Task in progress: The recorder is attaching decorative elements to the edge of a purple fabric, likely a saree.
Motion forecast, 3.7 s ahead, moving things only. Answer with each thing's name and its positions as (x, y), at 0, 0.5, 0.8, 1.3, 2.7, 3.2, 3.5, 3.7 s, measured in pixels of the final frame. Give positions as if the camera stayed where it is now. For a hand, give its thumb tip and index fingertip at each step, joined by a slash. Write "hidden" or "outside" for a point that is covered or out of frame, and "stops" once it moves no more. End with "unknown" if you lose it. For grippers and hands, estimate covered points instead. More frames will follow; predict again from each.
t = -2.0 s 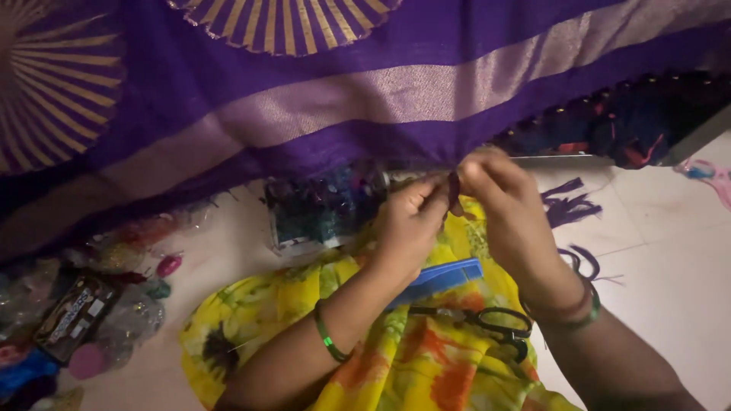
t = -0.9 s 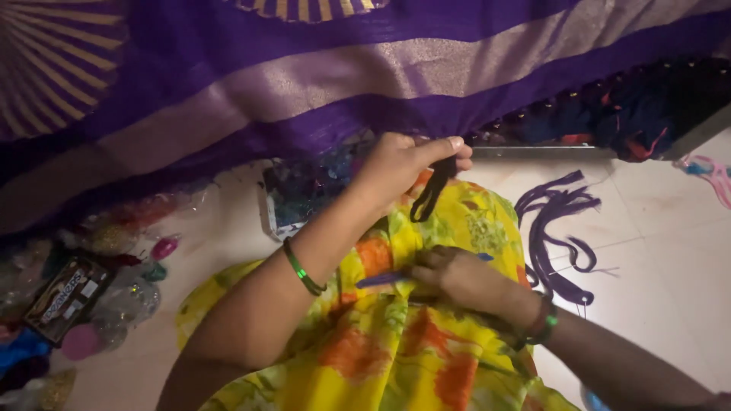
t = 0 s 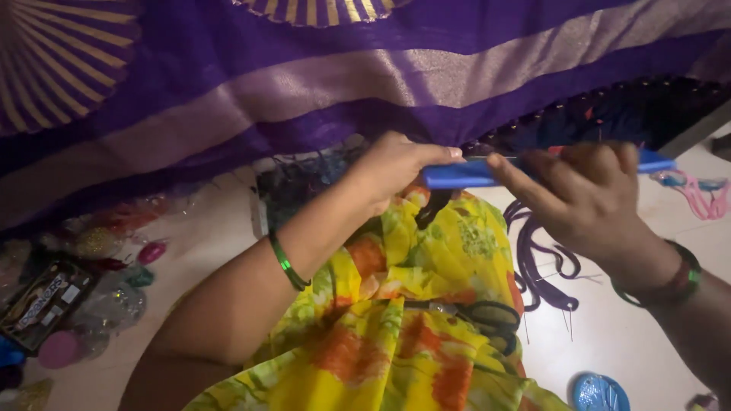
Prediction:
blue comb: (543, 169) (540, 199) (535, 196) (441, 281) (416, 254) stops
dark purple tassel thread bundle: (434, 203) (440, 191) (437, 188) (438, 190) (441, 170) (455, 204) (441, 194) (439, 195)
left hand: (456, 154)/(461, 168) (453, 155)/(459, 164) (452, 151)/(457, 161) (454, 157)/(462, 165) (454, 181)/(440, 171) (460, 167)/(470, 170) (453, 170)/(458, 171) (449, 170)/(454, 173)
right hand: (512, 198)/(493, 168) (497, 201)/(465, 209) (492, 205)/(460, 219) (432, 313)/(413, 281) (461, 153)/(449, 168) (464, 183)/(452, 196) (537, 137)/(535, 133) (593, 50)/(604, 39)

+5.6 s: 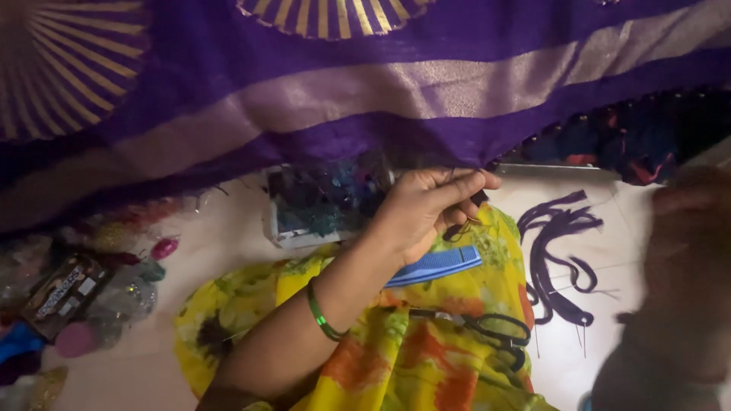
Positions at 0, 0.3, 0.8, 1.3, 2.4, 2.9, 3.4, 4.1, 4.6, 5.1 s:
dark purple tassel thread bundle: (468, 210) (468, 220) (476, 200) (477, 191) (450, 219) (419, 191) (415, 193) (409, 195) hidden hidden
thin gold thread: hidden (474, 223) (483, 233) (493, 225) (486, 178) (427, 158) (423, 153) (424, 152) (429, 154) (463, 181)
left hand: (474, 181)/(488, 184) (481, 182)/(496, 185) (477, 177)/(492, 181) (473, 172)/(490, 177) (478, 189)/(482, 187) (443, 179)/(447, 168) (444, 177)/(443, 165) (436, 179)/(434, 169) (449, 178)/(450, 169) (450, 184)/(451, 175)
right hand: (650, 215)/(638, 215) (486, 228)/(511, 206) (494, 244)/(521, 221) (515, 254)/(533, 227) (519, 160)/(514, 151) (437, 166)/(425, 153) (457, 158)/(438, 131) (458, 184)/(444, 172) (468, 166)/(454, 147) (490, 200)/(478, 190)

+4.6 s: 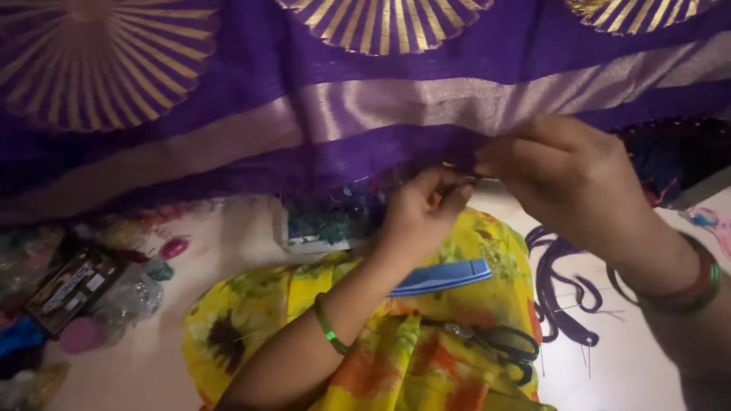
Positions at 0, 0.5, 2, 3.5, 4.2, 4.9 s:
thin gold thread: (450, 166) (479, 194) (481, 178) (486, 183) (490, 191) (495, 199)
left hand: (466, 190)/(467, 182) (466, 197)/(467, 188) (474, 180)/(466, 189) (484, 203)/(486, 196) (476, 195)/(471, 198) (486, 202)/(486, 201)
right hand: (489, 180)/(477, 161) (506, 214)/(495, 203) (496, 185)/(485, 179) (520, 209)/(505, 189) (493, 193)/(489, 158) (508, 204)/(509, 184)

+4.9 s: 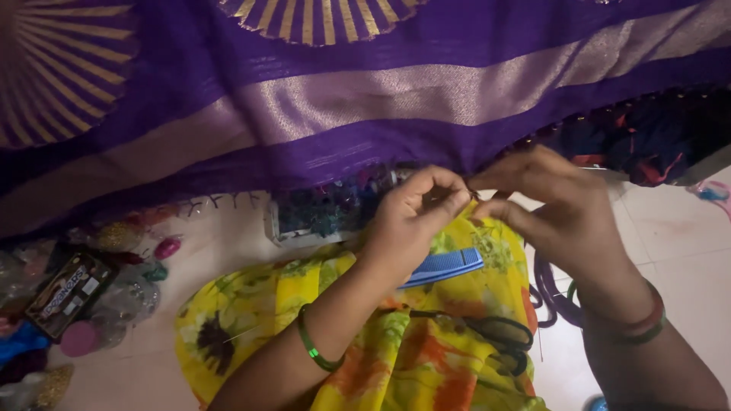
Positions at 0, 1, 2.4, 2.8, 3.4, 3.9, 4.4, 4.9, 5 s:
dark purple tassel thread bundle: hidden (478, 198) hidden (449, 211) (458, 211) (467, 211) (467, 211) (467, 211) (457, 213)
thin gold thread: (472, 194) (475, 188) (480, 195) (470, 165) (470, 178) (477, 183) (484, 188) (469, 191) (469, 189)
left hand: (464, 197)/(464, 196) (474, 205)/(489, 190) (472, 194)/(470, 187) (457, 189)/(455, 186) (464, 197)/(458, 191) (478, 204)/(473, 198) (466, 197)/(463, 194) (435, 191)/(433, 194) (444, 204)/(444, 204)
right hand: (484, 199)/(483, 178) (495, 204)/(492, 199) (496, 210)/(496, 201) (478, 187)/(484, 166) (493, 184)/(495, 175) (523, 192)/(528, 174) (512, 199)/(518, 196) (493, 205)/(500, 200) (487, 211)/(490, 204)

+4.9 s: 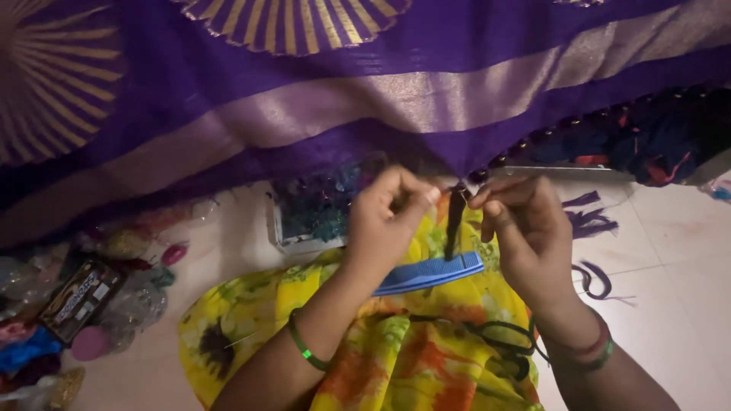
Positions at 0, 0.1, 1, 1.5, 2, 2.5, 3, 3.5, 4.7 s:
black-handled scissors: (468, 326) (468, 326) (485, 341) (536, 277) (545, 260) (611, 229) (558, 201) (550, 191) (463, 326)
dark purple tassel thread bundle: (455, 219) (450, 215) (433, 236) (430, 222) (424, 232) (425, 214) (427, 216) (435, 217) (377, 223)
thin gold thread: (464, 193) (464, 191) (444, 184) (434, 180) (434, 181) hidden hidden hidden hidden
left hand: (429, 194)/(427, 197) (439, 206)/(439, 206) (456, 188)/(447, 185) (426, 171)/(421, 175) (426, 184)/(419, 187) (455, 153)/(462, 149) (437, 174)/(448, 176) (445, 176)/(458, 182) (385, 205)/(406, 211)
right hand: (488, 207)/(494, 202) (483, 212)/(485, 205) (522, 383)/(495, 345) (561, 347)/(555, 326) (564, 307)/(582, 307) (614, 287)/(633, 255) (579, 256)/(601, 211) (578, 234)/(584, 186) (416, 256)/(396, 249)

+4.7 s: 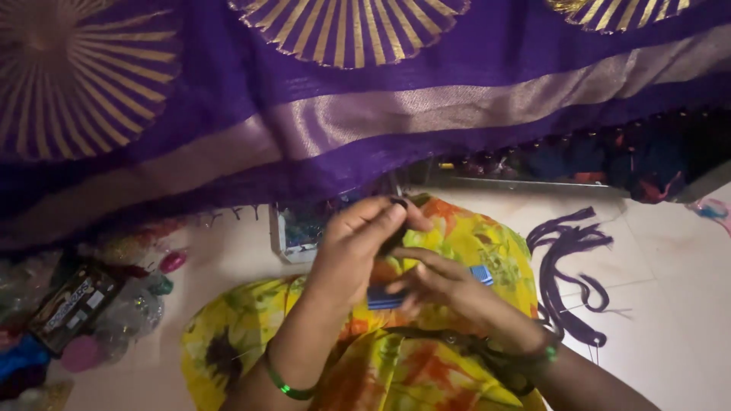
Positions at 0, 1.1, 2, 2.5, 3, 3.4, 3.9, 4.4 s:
dark purple tassel thread bundle: (395, 228) (506, 257) (497, 258) hidden hidden hidden hidden hidden
left hand: (397, 211)/(418, 218) (469, 168)/(486, 182) (458, 195)/(463, 192) (470, 218)/(467, 214) (467, 219)/(461, 224) (469, 221)/(469, 224) stops
right hand: (421, 266)/(399, 258) (501, 249)/(498, 234) (505, 231)/(500, 212) (507, 211)/(498, 201) (503, 209)/(494, 199) (498, 205)/(494, 199) (497, 207)/(494, 201) (498, 214)/(492, 206)

